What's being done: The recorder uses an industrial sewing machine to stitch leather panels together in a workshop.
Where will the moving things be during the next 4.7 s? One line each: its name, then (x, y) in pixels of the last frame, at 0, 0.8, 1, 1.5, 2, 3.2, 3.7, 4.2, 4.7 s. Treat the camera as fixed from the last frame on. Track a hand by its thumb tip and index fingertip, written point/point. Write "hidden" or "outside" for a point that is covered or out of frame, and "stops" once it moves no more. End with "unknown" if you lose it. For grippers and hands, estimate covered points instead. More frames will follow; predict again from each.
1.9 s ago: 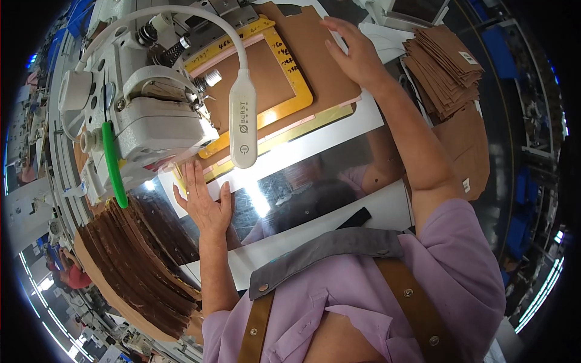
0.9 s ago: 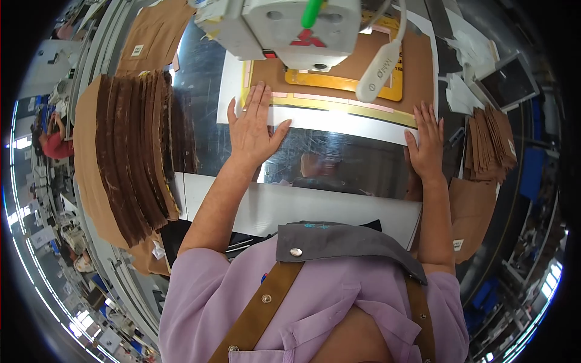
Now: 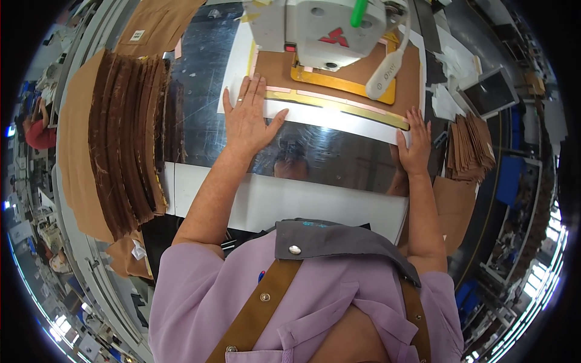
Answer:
small brown pocket piece with label: (485, 141) (485, 141) (485, 141) (485, 141) (485, 141) (487, 140) (383, 135) (368, 145) (378, 119)
left hand: (284, 111)/(260, 80) (264, 109)/(257, 81) (267, 109)/(259, 81) (267, 110)/(258, 82) (265, 103)/(254, 78) (249, 118)/(242, 102) (340, 167)/(354, 148) (323, 154)/(338, 141) (332, 140)/(346, 130)
right hand: (399, 131)/(408, 112) (395, 128)/(402, 113) (397, 127)/(403, 114) (399, 128)/(405, 116) (402, 127)/(409, 116) (495, 153)/(493, 153) (349, 161)/(356, 156) (367, 112)/(376, 105) (376, 84)/(375, 82)

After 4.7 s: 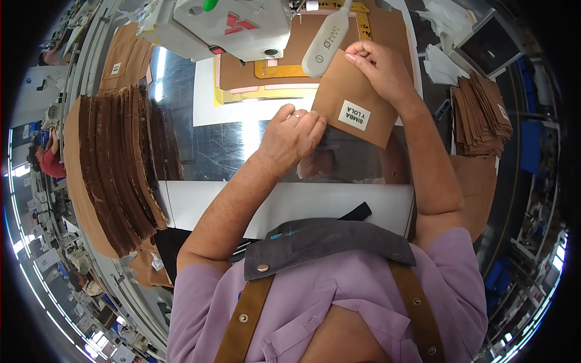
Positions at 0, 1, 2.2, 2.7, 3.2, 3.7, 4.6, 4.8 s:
small brown pocket piece with label: (358, 98) (316, 42) (312, 47) (326, 45) (315, 44) (321, 40) stops
left hand: (311, 132)/(323, 117) (291, 88)/(279, 65) (271, 94)/(269, 73) (284, 89)/(278, 71) (324, 101)/(310, 71) (326, 101)/(309, 70) (328, 94)/(314, 67) (328, 96)/(314, 68)
right hand: (349, 58)/(349, 56) (289, 12)/(282, 6) (284, 19)/(275, 15) (283, 35)/(280, 22) (280, 47)/(283, 21) (288, 40)/(292, 24) (285, 47)/(289, 25) (283, 47)/(286, 25)

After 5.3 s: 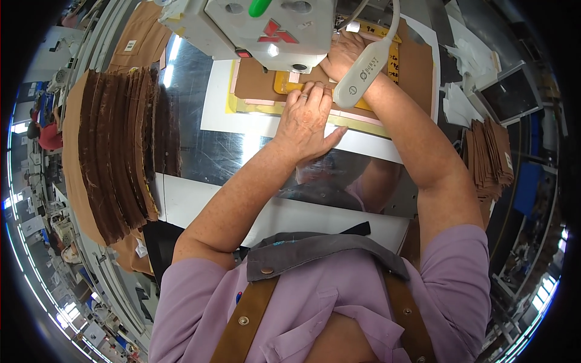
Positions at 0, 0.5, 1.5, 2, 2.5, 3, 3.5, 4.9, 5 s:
small brown pocket piece with label: (340, 65) (333, 83) (336, 110) (339, 111) (345, 113) (343, 114) (344, 112) (341, 115) (340, 115)
left hand: (342, 130)/(328, 93) (335, 157)/(322, 115) (318, 173)/(314, 140) (333, 133)/(339, 110) (332, 120)/(338, 114) (335, 118)/(341, 114) (347, 123)/(353, 102) (357, 128)/(352, 90) (357, 128)/(353, 90)
right hand: (311, 53)/(317, 36) (319, 68)/(318, 53) (315, 105)/(310, 84) (383, 101)/(390, 92) (382, 99)/(386, 92) (376, 90)/(382, 91) (375, 91)/(381, 91) (380, 94)/(382, 91) (381, 94)/(383, 91)

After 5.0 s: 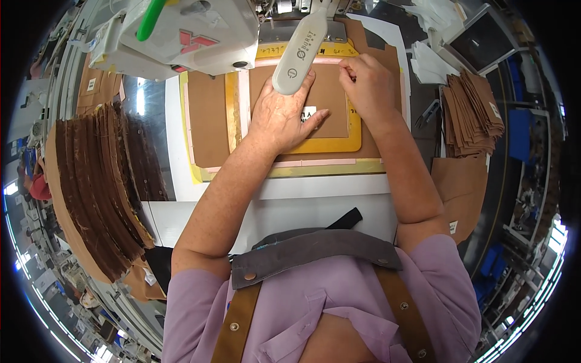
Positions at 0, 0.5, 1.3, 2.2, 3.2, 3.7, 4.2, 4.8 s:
small brown pocket piece with label: (304, 102) (302, 101) (290, 97) (285, 99) (288, 99) (272, 102) (251, 104) (229, 108)
left hand: (324, 111)/(311, 73) (323, 111)/(310, 74) (291, 106)/(273, 74) (291, 105)/(269, 78) (284, 107)/(271, 83) (265, 109)/(253, 84) (242, 110)/(231, 80) (236, 112)/(216, 79)
right hand: (342, 70)/(344, 66) (335, 85)/(336, 71) (306, 98)/(309, 70) (294, 97)/(293, 64) (290, 101)/(305, 75) (280, 100)/(284, 70) (271, 102)/(276, 67) (262, 105)/(266, 74)

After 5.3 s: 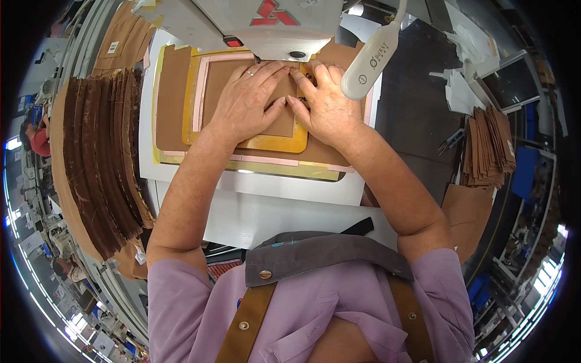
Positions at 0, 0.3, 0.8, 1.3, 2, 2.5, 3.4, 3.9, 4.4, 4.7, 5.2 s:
small brown pocket piece with label: (250, 98) (250, 96) (254, 93) (242, 98) (245, 96) (253, 91) (259, 66) (264, 57) (289, 58) stops
left hand: (282, 99)/(288, 69) (289, 95)/(296, 66) (286, 95)/(294, 66) (287, 97)/(295, 69) (286, 102)/(293, 77) (287, 103)/(292, 80) (280, 94)/(292, 75) (286, 87)/(288, 69) (282, 84)/(277, 64) (250, 80)/(238, 61) (186, 82)/(169, 76)
right hand: (292, 98)/(294, 72) (297, 100)/(299, 74) (299, 100)/(301, 74) (301, 120)/(297, 107) (291, 155)/(295, 139) (291, 153)/(294, 137) (298, 117)/(297, 97) (309, 88)/(310, 72) (311, 78)/(315, 62) (315, 76)/(319, 58) (353, 72)/(372, 51)

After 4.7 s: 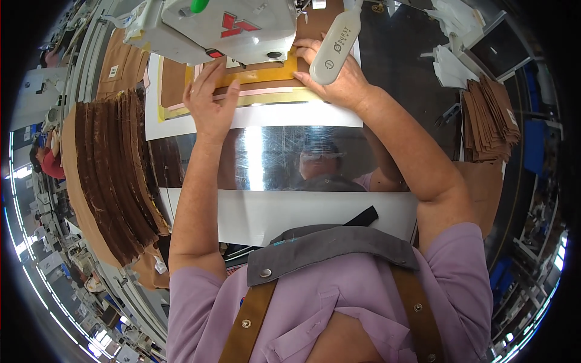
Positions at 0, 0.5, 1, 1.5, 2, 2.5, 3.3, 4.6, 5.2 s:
large brown fabric panel: (254, 85) (254, 85) (333, 44) (356, 76) (477, 218) (481, 212) stops
small brown pocket piece with label: (250, 64) (250, 64) (337, 39) (363, 72) (485, 213) stops
thin white backing strip: (451, 68) (451, 68) (451, 68) (451, 68) (451, 68) (451, 68) (439, 64) (358, 106) (360, 121)
left hand: (240, 87)/(227, 71) (183, 97)/(168, 94) (230, 80)/(208, 69) (227, 99)/(220, 109) (377, 243)/(382, 231) (346, 187)/(349, 170) (288, 148)/(287, 141) (344, 105)/(336, 104) (337, 110)/(328, 112)
right hand: (300, 74)/(302, 56) (337, 63)/(353, 40) (378, 64)/(394, 49) (388, 71)/(384, 74) (507, 220)/(511, 206) (483, 164)/(486, 156) (444, 59)/(444, 58) (361, 112)/(366, 100) (399, 87)/(398, 83)

